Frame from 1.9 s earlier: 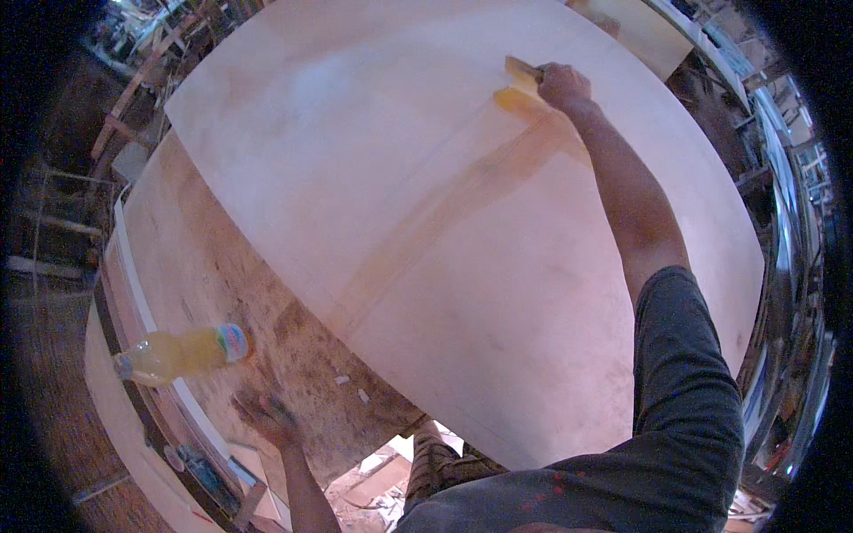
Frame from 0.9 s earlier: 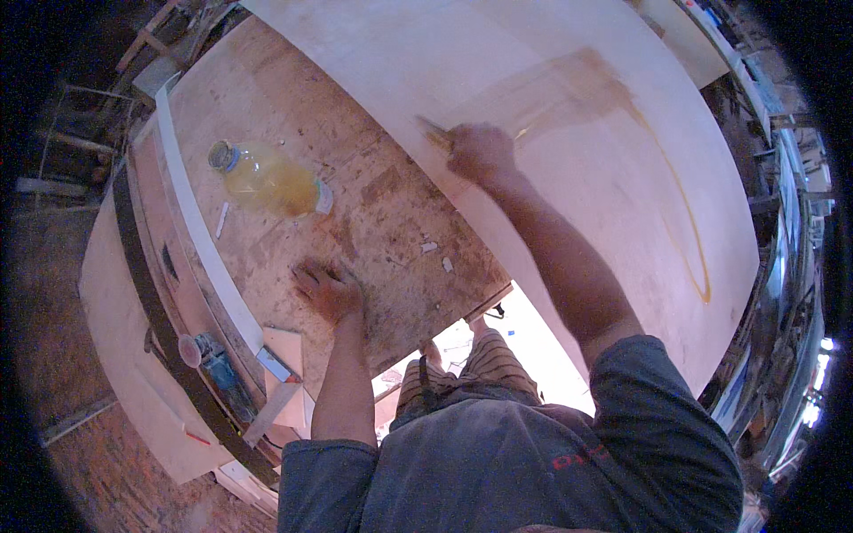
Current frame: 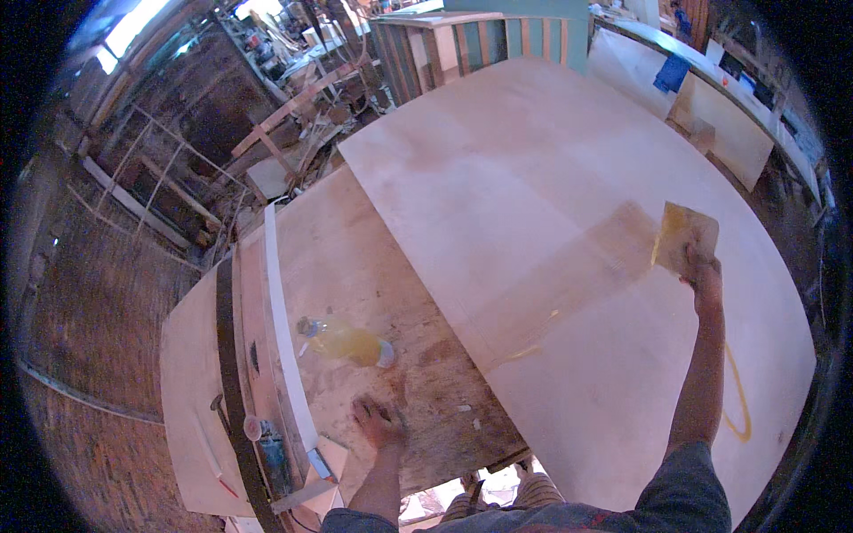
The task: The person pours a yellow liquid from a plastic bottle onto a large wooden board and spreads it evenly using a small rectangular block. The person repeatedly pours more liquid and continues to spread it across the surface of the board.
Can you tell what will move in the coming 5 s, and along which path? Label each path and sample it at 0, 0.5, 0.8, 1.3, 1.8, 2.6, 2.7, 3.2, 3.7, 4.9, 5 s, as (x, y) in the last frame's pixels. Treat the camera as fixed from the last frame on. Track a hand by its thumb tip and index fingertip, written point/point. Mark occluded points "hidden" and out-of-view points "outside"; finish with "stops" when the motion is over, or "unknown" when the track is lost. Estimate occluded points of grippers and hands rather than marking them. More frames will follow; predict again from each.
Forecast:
small rectangular spreader: (685, 239) (633, 224) (659, 200) (577, 281) (505, 362) (678, 224) (671, 223) (583, 336) (550, 398) (670, 263) (664, 267)
left hand: (392, 405)/(365, 394) (377, 405)/(353, 397) (381, 404)/(358, 393) (393, 404)/(372, 392) (396, 400)/(369, 389) (380, 406)/(355, 393) (377, 408)/(354, 395) (394, 401)/(370, 389) (408, 397)/(377, 386) (378, 407)/(353, 397) (377, 408)/(353, 399)
right hand: (690, 246)/(685, 249) (648, 231)/(645, 229) (667, 211)/(664, 209) (585, 300)/(587, 293) (522, 378)/(530, 370) (684, 239)/(682, 234) (680, 235)/(677, 230) (596, 350)/(596, 346) (551, 416)/(556, 411) (682, 277)/(680, 272) (676, 282)/(673, 276)

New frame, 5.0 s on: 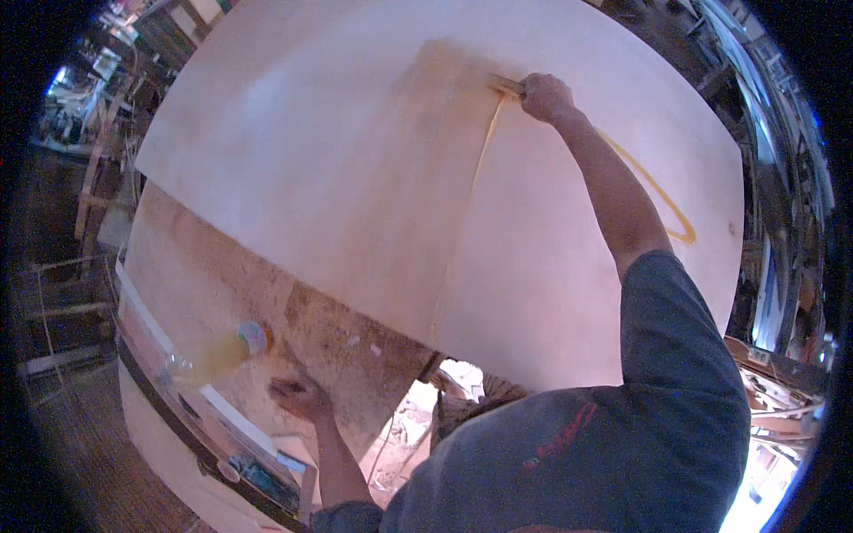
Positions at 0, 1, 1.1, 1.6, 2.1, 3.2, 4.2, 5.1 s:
small rectangular spreader: (507, 85) (614, 143) (593, 112) (581, 77) (519, 184) (599, 114) (513, 311) (638, 145)
left hand: (298, 375)/(274, 380) (295, 357)/(270, 364) (293, 359)/(269, 365) (290, 365)/(265, 371) (296, 355)/(273, 362) (284, 370)/(261, 372) (366, 405)/(330, 406) (348, 408)/(313, 392)
right hand: (528, 96)/(522, 91) (618, 164)/(618, 149) (609, 133)/(604, 118) (593, 89)/(589, 84) (540, 196)/(535, 190) (612, 124)/(606, 113) (534, 327)/(533, 321) (650, 159)/(643, 145)

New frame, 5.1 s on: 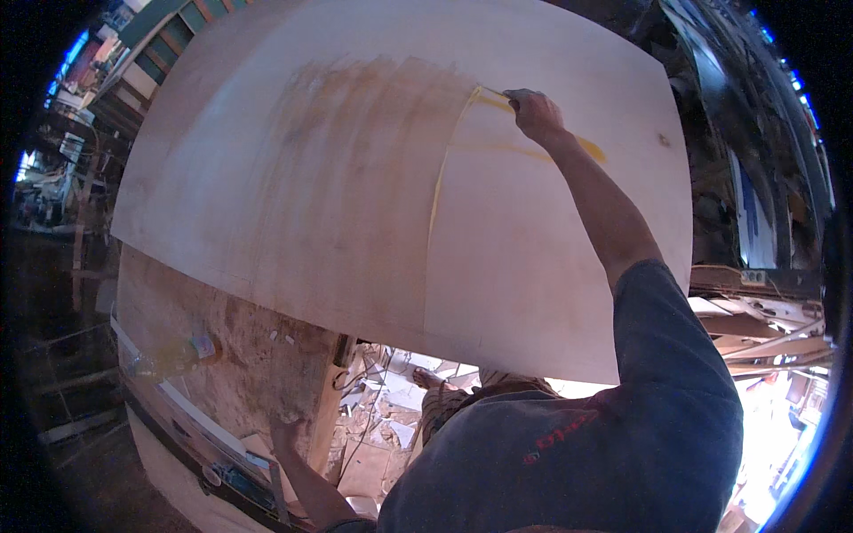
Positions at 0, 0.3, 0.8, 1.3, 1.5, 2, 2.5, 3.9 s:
small rectangular spreader: (498, 95) (494, 75) (461, 142) (440, 285) (416, 343) (548, 135) (517, 90) (606, 156)
left hand: (305, 413)/(276, 404) (311, 422)/(279, 413) (320, 408)/(287, 396) (321, 387)/(298, 384) (315, 396)/(291, 389) (302, 407)/(284, 392) (301, 423)/(280, 414) (424, 472)/(419, 478)
right hand: (516, 103)/(506, 92) (511, 82)/(505, 76) (479, 145)/(476, 142) (463, 294)/(460, 286) (438, 346)/(436, 336) (553, 151)/(556, 144) (534, 100)/(528, 96) (610, 176)/(607, 169)

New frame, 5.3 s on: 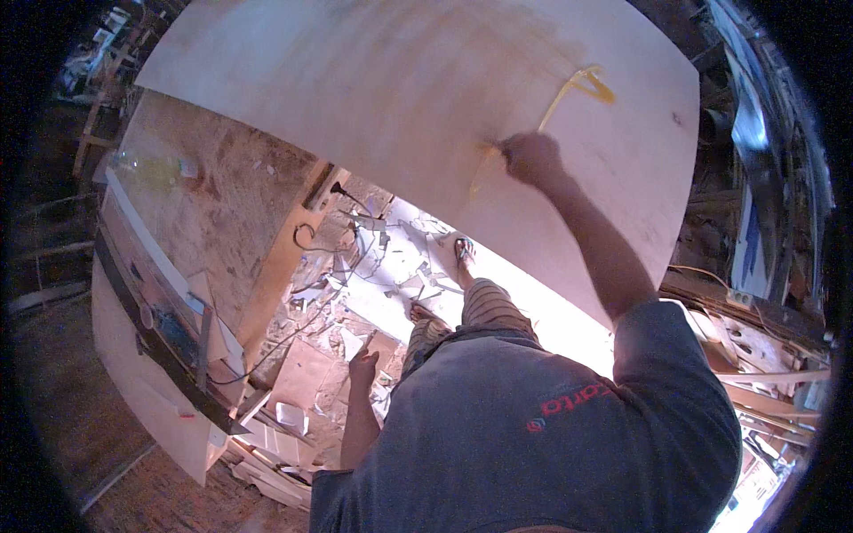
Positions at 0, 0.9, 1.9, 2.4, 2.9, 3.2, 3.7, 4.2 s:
small rectangular spreader: (494, 149) (603, 61) (508, 147) (489, 224) (606, 68) (599, 120) (698, 138) (604, 72)
left hand: (380, 353)/(368, 351) (397, 362)/(387, 360) (421, 365)/(411, 362) (430, 389)/(432, 385) (487, 359)/(483, 355) (537, 359)/(527, 350) (555, 345)/(549, 329) (566, 351)/(578, 334)
right hand: (514, 159)/(509, 154) (615, 76)/(611, 66) (527, 164)/(524, 156) (501, 236)/(491, 220) (611, 78)/(608, 69) (611, 131)/(599, 124) (704, 150)/(694, 137) (619, 78)/(606, 72)

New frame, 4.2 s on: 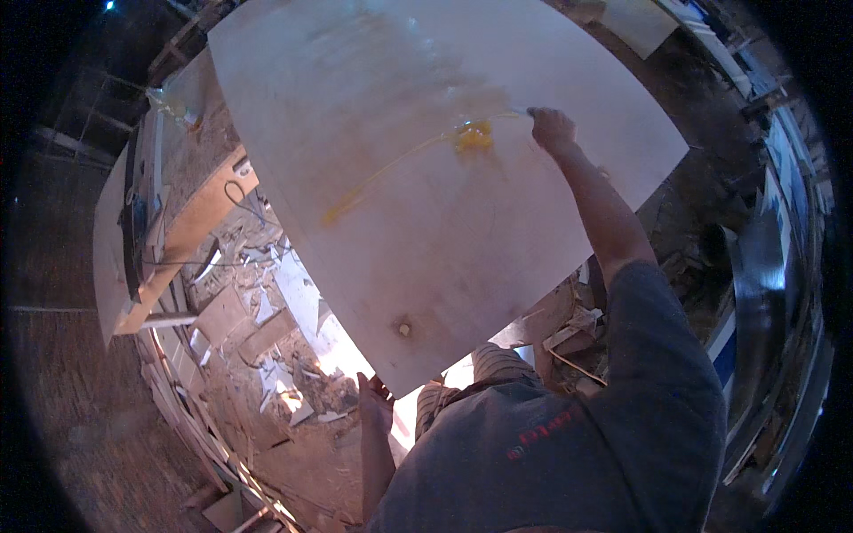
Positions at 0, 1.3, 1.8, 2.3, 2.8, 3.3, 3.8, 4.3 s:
small rectangular spreader: (521, 112) (545, 178) (516, 104) (549, 178) (607, 253) (470, 141) (566, 272) (450, 160)
left hand: (355, 373)/(384, 369) (374, 364)/(381, 356) (361, 391)/(375, 384) (363, 380)/(372, 374) (368, 369)/(381, 368) (368, 388)/(381, 383) (377, 375)/(390, 376) (383, 383)/(390, 376)
right hand: (538, 120)/(528, 114) (558, 182)/(546, 173) (529, 103)/(520, 99) (577, 174)/(558, 171) (615, 250)/(602, 243) (492, 141)/(480, 137) (590, 272)/(575, 270) (472, 159)/(457, 155)

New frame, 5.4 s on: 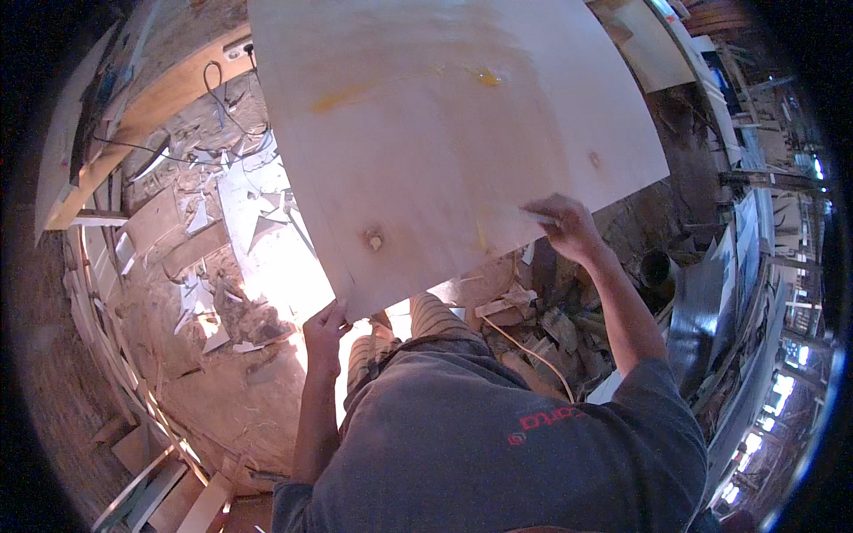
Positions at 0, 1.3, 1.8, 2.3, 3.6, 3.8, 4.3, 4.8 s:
small rectangular spreader: (536, 216) (520, 220) (383, 98) (408, 142) (366, 100) (410, 204) (472, 231) (359, 111)
left hand: (341, 304)/(344, 298) (347, 309)/(351, 304) (335, 314)/(339, 310) (346, 315)/(349, 309) (353, 319)/(356, 307) (354, 321)/(362, 307) (340, 317)/(348, 303) (237, 323)/(239, 324)
right hand: (537, 220)/(521, 210) (520, 227)/(507, 217) (406, 90)/(393, 87) (440, 141)/(427, 140) (388, 98)/(379, 97) (440, 200)/(424, 199) (475, 247)/(479, 241) (381, 118)/(379, 111)

